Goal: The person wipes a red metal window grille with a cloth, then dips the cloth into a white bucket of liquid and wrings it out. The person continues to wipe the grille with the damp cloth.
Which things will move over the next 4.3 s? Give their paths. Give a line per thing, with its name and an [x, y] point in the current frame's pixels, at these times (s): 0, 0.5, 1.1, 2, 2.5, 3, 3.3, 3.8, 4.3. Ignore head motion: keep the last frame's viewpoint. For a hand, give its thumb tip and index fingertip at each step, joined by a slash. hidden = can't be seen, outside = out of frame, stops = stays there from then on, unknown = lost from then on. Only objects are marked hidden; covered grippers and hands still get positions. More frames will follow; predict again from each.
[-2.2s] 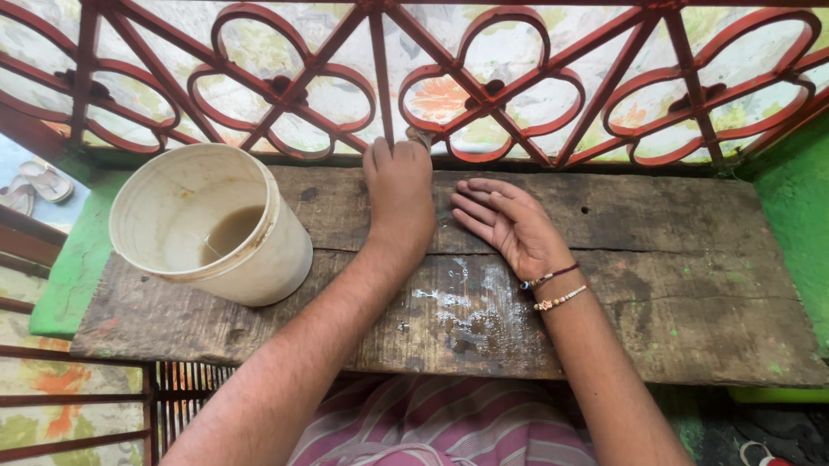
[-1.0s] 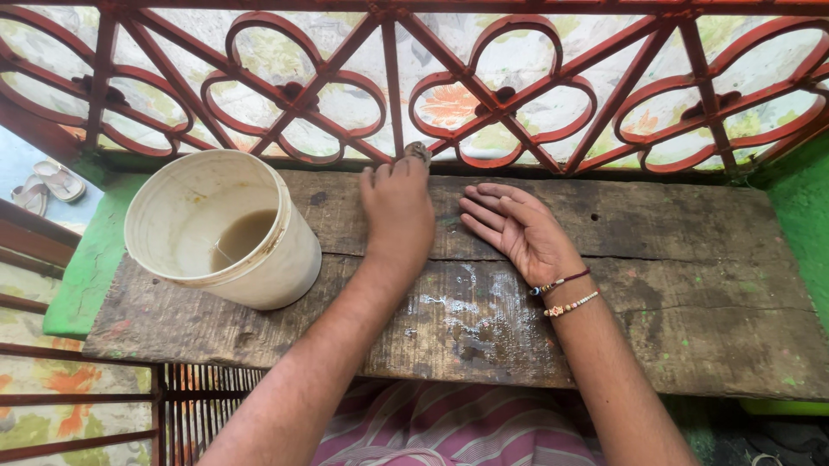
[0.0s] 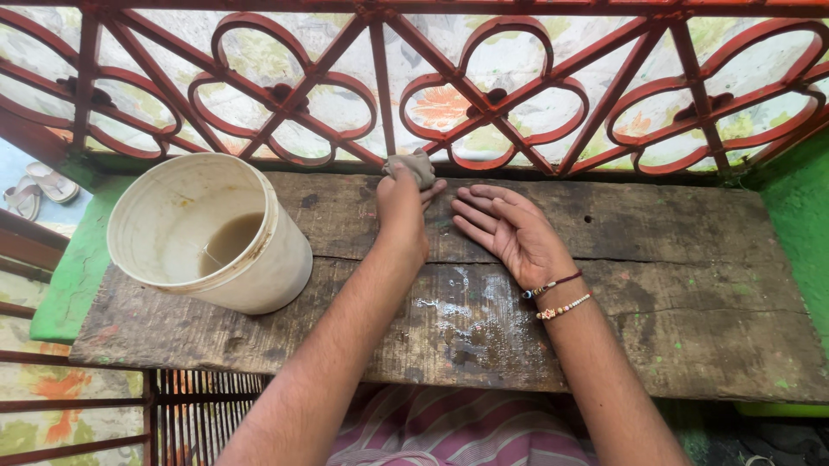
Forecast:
grey-brown cloth: [413, 168] [437, 161] [437, 166] [439, 160] [422, 144] [427, 135] [442, 154] [476, 180] [499, 180]
left hand: [397, 163]/[424, 165] [441, 162]/[435, 180] [431, 164]/[450, 166] [441, 173]/[442, 168] [419, 182]/[410, 143] [409, 161]/[415, 127] [418, 173]/[431, 138] [460, 208]/[460, 172] [461, 211]/[487, 167]
right hand: [494, 201]/[473, 189] [495, 201]/[474, 189] [494, 199]/[473, 188] [494, 200]/[475, 187] [495, 197]/[475, 186] [494, 198]/[474, 187] [497, 192]/[482, 180] [472, 205]/[467, 185] [495, 194]/[486, 183]

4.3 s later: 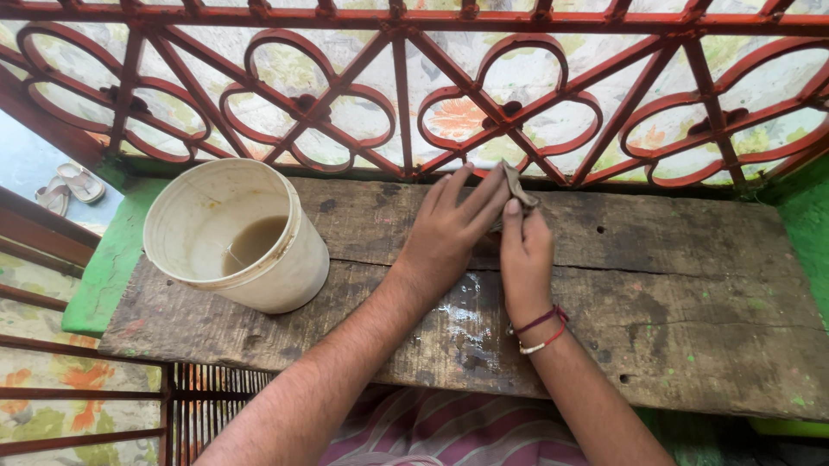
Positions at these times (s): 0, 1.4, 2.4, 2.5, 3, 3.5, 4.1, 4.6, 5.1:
grey-brown cloth: [516, 189] [464, 123] [457, 130] [455, 127] [423, 142] [466, 146] [441, 143] [466, 129] [429, 134]
left hand: [476, 218]/[504, 176] [375, 200]/[381, 139] stops
right hand: [511, 203]/[502, 192] [464, 131]/[477, 143] [465, 124]/[458, 111] [455, 127]/[451, 112] [453, 165]/[443, 147] [480, 152]/[478, 140] [443, 142]/[435, 139] [472, 128]/[464, 114] [450, 148]/[447, 137]

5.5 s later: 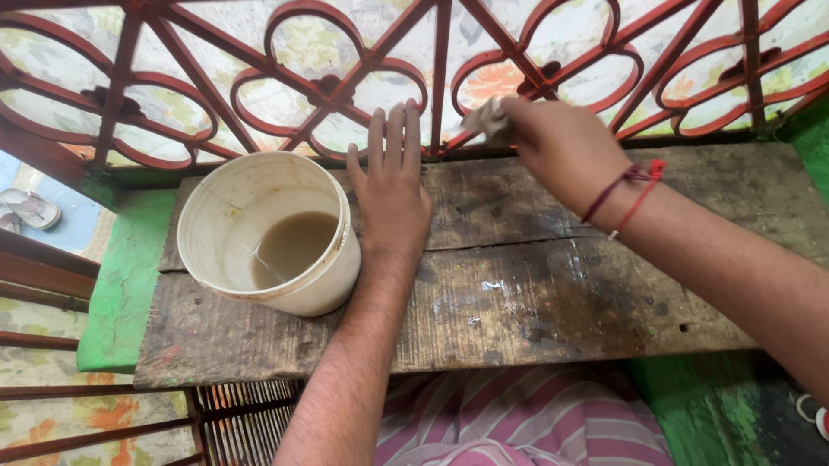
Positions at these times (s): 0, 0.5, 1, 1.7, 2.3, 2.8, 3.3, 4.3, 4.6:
grey-brown cloth: [490, 120] [472, 124] [497, 94] [460, 117] [493, 112] [515, 100] [471, 101] [491, 89] [463, 112]
right hand: [516, 126]/[501, 114] [495, 127]/[490, 119] [507, 86]/[490, 80] [490, 130]/[483, 114] [507, 112]/[477, 108] [524, 99]/[510, 93] [486, 118]/[486, 84] [498, 92]/[492, 77] [491, 134]/[472, 95]

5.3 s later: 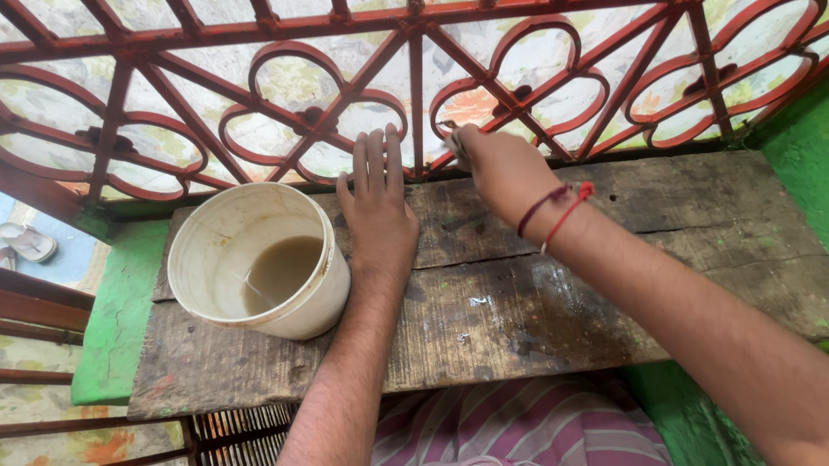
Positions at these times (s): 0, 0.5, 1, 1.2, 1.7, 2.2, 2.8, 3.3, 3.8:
grey-brown cloth: [457, 142] [487, 174] [488, 200] [490, 203] [517, 219] [531, 251] [551, 252] [645, 236] hidden
white plastic bucket: [259, 261] [259, 261] [259, 261] [259, 261] [259, 261] [260, 256] [413, 252] [519, 269] [527, 281]
left hand: [391, 201]/[388, 130] [387, 202]/[387, 131] [390, 203]/[386, 136] [399, 217]/[398, 172] [245, 343]/[178, 330] [260, 306]/[250, 276] [369, 309]/[372, 264] [438, 297]/[438, 254] [437, 294]/[435, 247]
right hand: [471, 156]/[465, 144] [494, 185]/[482, 160] [500, 207]/[494, 191] [499, 208]/[495, 194] [525, 230]/[519, 221] [544, 264]/[536, 239] [562, 263]/[553, 245] [644, 253]/[642, 233] [586, 252]/[589, 188]

